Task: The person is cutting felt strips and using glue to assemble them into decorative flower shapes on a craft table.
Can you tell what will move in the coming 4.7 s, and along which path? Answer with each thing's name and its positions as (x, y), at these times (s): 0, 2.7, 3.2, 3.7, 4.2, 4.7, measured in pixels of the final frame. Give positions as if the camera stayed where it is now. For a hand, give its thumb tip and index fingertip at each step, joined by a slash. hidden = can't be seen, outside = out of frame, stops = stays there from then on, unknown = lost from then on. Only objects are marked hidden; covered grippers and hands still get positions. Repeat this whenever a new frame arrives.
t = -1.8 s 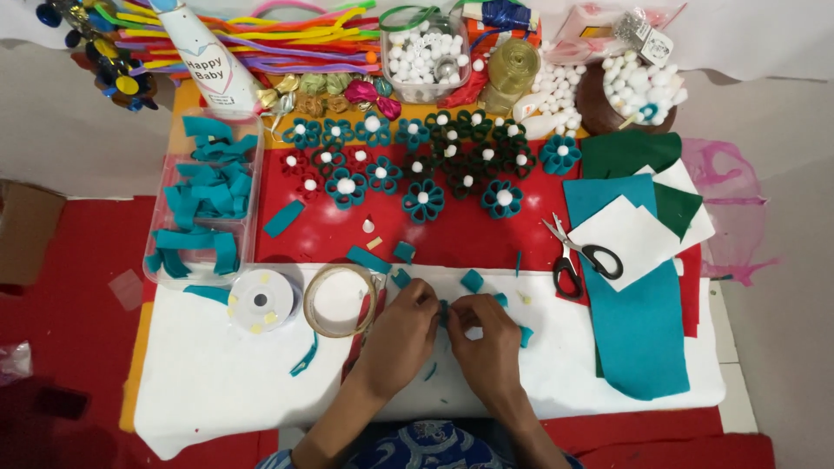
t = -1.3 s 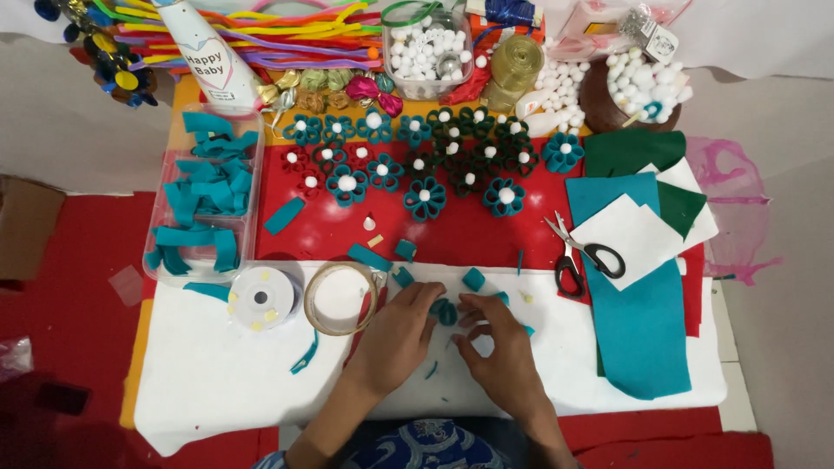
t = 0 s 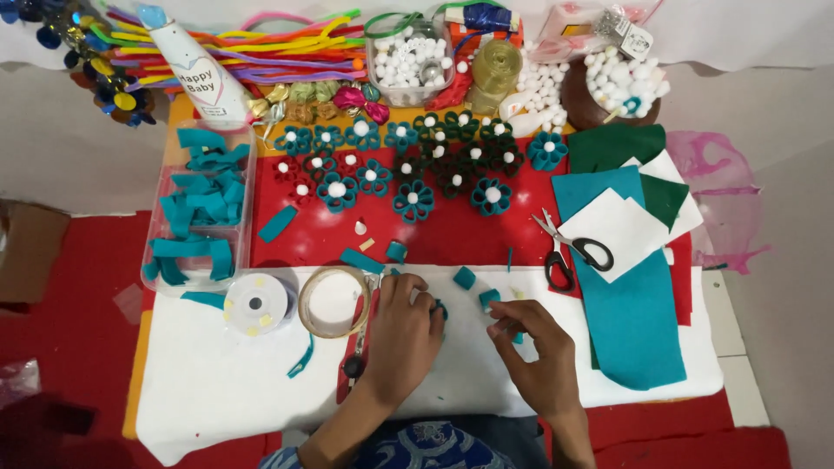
teal felt loop: (443, 313) (418, 327) stops
teal felt loop: (438, 304) (420, 315) stops
small white plastic packet: (530, 122) (532, 89) (536, 99) (539, 77) (557, 36) (550, 68)
right hand: (490, 329)/(489, 305) (537, 95)/(536, 76) (541, 124)/(536, 97) (551, 86)/(529, 74) (575, 50)/(561, 29) (559, 80)/(559, 65)

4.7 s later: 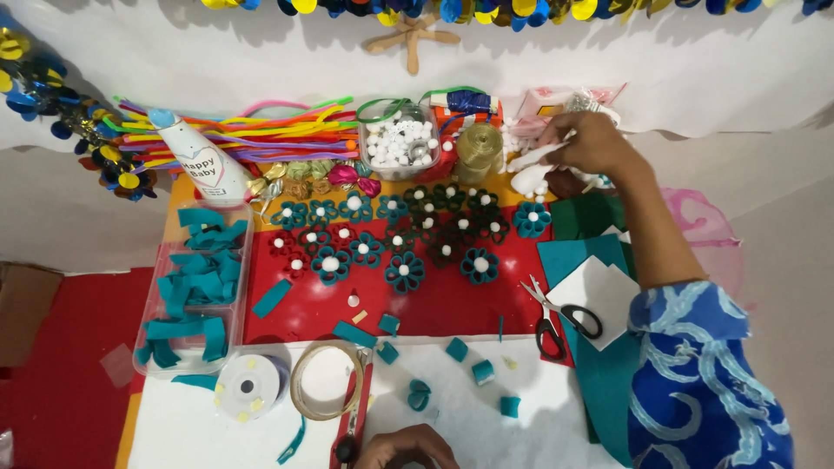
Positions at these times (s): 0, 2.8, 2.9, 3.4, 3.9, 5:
small white plastic packet: (534, 156) (543, 177) stops
orange glue box: (465, 111) (538, 145) (519, 186) (493, 311) (484, 326) (482, 346)
left hand: outside/(455, 457) outside/(460, 453) (470, 436)/(460, 402) (460, 327)/(473, 291) (457, 333)/(479, 302) (458, 342)/(482, 323)
right hand: (544, 162)/(543, 148) (581, 163)/(591, 123) (561, 197)/(565, 151) (524, 322)/(503, 283) (513, 336)/(508, 308) (525, 338)/(494, 326)

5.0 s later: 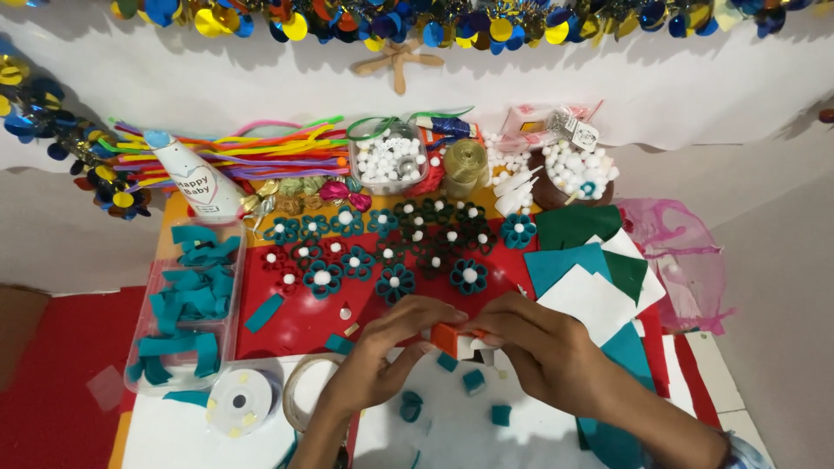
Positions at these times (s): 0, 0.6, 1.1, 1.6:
orange glue box: (457, 339) (452, 329) (450, 328) (438, 322)
left hand: (437, 337)/(459, 318) (433, 335)/(454, 310) (429, 336)/(447, 305) (418, 327)/(431, 291)
right hand: (500, 332)/(470, 321) (472, 346)/(468, 313) (480, 321)/(470, 303) (459, 332)/(452, 286)

